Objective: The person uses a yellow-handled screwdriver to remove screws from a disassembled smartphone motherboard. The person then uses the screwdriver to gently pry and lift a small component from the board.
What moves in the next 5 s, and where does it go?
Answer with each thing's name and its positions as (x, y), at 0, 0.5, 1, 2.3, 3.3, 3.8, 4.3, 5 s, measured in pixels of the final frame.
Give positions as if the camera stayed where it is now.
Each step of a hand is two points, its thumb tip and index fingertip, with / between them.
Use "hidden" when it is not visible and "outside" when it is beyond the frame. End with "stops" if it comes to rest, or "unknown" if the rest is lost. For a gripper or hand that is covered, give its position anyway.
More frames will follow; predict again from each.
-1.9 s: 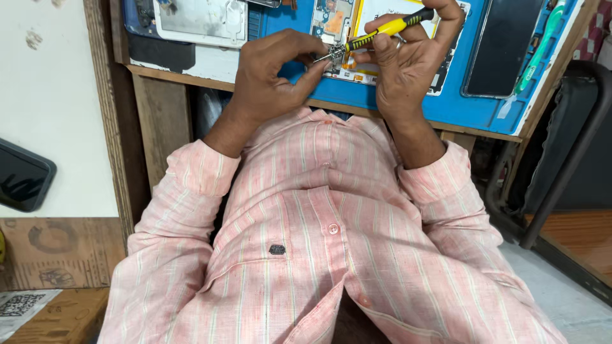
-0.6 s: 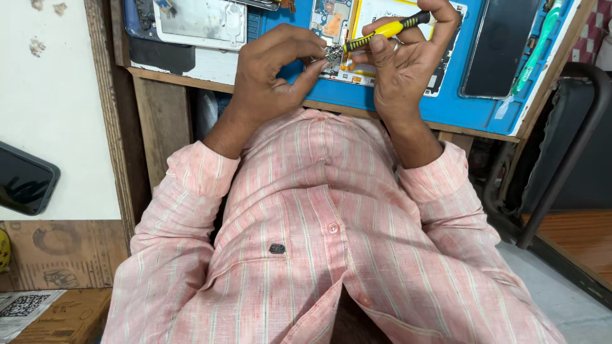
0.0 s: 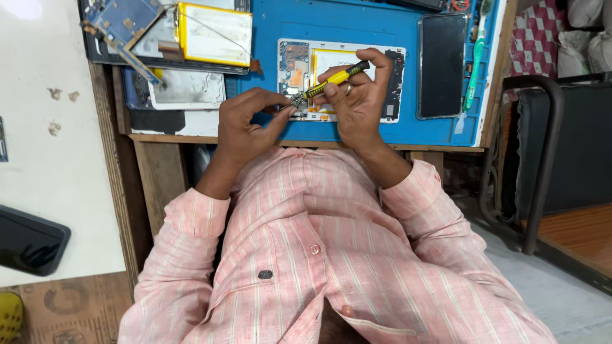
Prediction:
yellow and black screwdriver: (325, 86) (327, 90) (325, 92) (322, 94) (323, 94) (323, 94) (323, 104) (315, 113)
left hand: (291, 109)/(287, 101) (301, 115)/(290, 96) (297, 123)/(292, 98) (289, 116)/(285, 101) (290, 115)/(283, 104) (291, 116)/(284, 101) (286, 113)/(284, 101) (283, 115)/(281, 104)
right hand: (328, 85)/(358, 53) (323, 95)/(348, 64) (326, 94)/(352, 59) (321, 95)/(350, 58) (325, 96)/(347, 64) (324, 95)/(346, 67) (322, 108)/(346, 94) (315, 117)/(336, 112)

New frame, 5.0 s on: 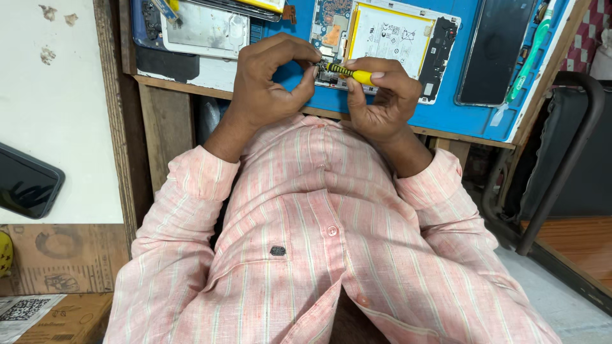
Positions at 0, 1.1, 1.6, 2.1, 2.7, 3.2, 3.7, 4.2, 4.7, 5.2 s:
yellow and black screwdriver: (352, 74) (362, 61) (364, 58) (364, 53) (364, 52) (363, 53) (365, 59) (362, 58) (368, 55) (364, 60)
left hand: (313, 70)/(314, 57) (311, 66)/(315, 54) (313, 70)/(316, 55) (318, 74)/(319, 55) (322, 72)/(320, 50) (321, 74)/(317, 51) (323, 76)/(316, 54) (321, 77)/(318, 53) (315, 59)/(308, 42) (315, 57)/(311, 41)
right hand: (350, 79)/(379, 76) (362, 65)/(394, 48) (364, 62)/(398, 37) (364, 55)/(397, 26) (366, 53)/(396, 27) (369, 55)/(388, 42) (370, 59)/(389, 49) (373, 59)/(389, 49) (371, 59)/(396, 50) (366, 70)/(394, 57)

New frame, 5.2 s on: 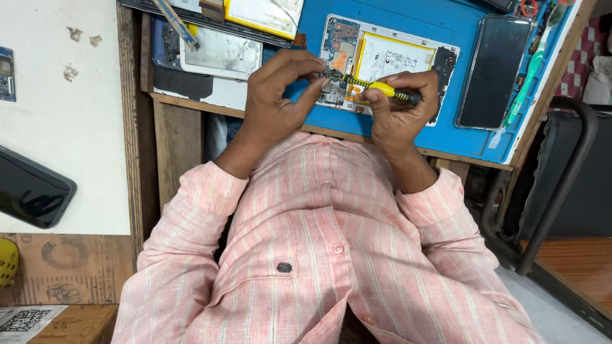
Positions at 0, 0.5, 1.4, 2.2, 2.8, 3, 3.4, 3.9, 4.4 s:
right hand: (372, 95)/(397, 83) (384, 80)/(400, 74) (384, 78)/(401, 67) (384, 77)/(395, 69) (386, 75)/(392, 72) (386, 75)/(392, 72) (384, 75)/(393, 71) (380, 82)/(392, 75) (378, 87)/(391, 76)

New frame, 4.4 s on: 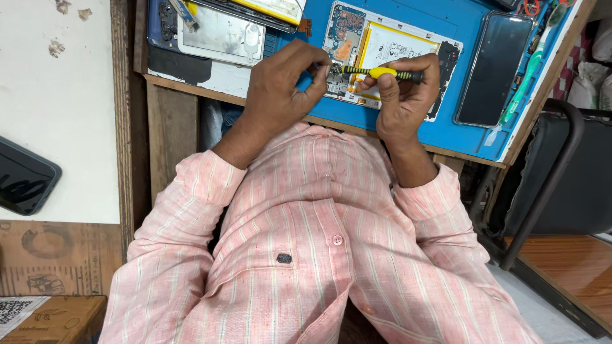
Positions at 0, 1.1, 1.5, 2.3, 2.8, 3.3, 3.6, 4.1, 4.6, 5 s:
left hand: (325, 69)/(325, 62) (325, 71)/(328, 59) (323, 69)/(328, 58) (327, 71)/(330, 62) (325, 73)/(328, 64) (324, 75)/(327, 62) (330, 79)/(331, 63) stops
right hand: (384, 79)/(396, 68) (387, 77)/(398, 67) (388, 74)/(398, 65) (388, 75)/(399, 65) (385, 76)/(396, 66) (389, 72)/(399, 64) (397, 68)/(401, 62) (400, 66)/(406, 54) stops

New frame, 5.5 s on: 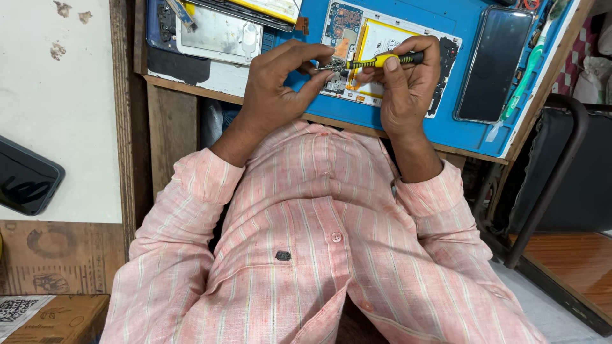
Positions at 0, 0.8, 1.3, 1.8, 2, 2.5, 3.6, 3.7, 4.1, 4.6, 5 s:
left hand: (331, 75)/(330, 48) (330, 74)/(329, 61) (327, 72)/(326, 66) (326, 72)/(322, 69) (327, 74)/(322, 66) (327, 69)/(323, 62) (321, 65)/(322, 57) (319, 65)/(322, 56) (316, 65)/(321, 56) (319, 65)/(322, 58) (316, 62)/(324, 53)
right hand: (392, 59)/(403, 50) (391, 59)/(400, 52) (390, 58)/(395, 52) (389, 59)/(396, 52) (389, 59)/(396, 52) (386, 64)/(397, 55) (380, 65)/(392, 59) (381, 66)/(392, 58) (383, 63)/(392, 57) stops

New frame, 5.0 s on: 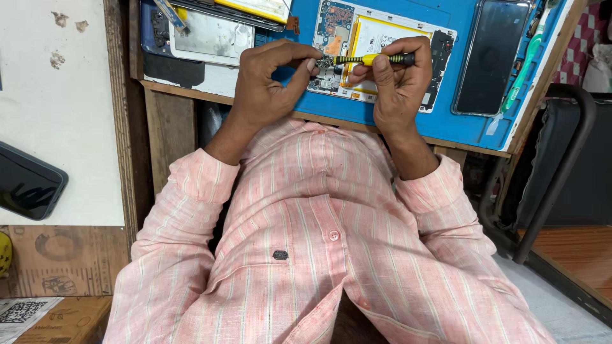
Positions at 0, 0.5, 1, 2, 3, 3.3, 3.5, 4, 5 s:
yellow and black screwdriver: (362, 59) (361, 60) (362, 59) (367, 56) (371, 45) (368, 47) (368, 49) (357, 57) (370, 52)
left hand: (309, 61)/(317, 53) (313, 65)/(316, 55) (315, 68)/(318, 58) (301, 50)/(296, 45) (304, 53)/(302, 45) (305, 52)/(296, 38) (305, 54)/(293, 37) (316, 61)/(307, 49) (281, 45)/(278, 33)
right hand: (379, 58)/(388, 52) (378, 59)/(387, 52) (379, 57)/(388, 51) (381, 59)/(392, 52) (396, 50)/(395, 42) (396, 50)/(393, 43) (396, 51)/(393, 44) (379, 59)/(379, 50) (400, 54)/(395, 45)

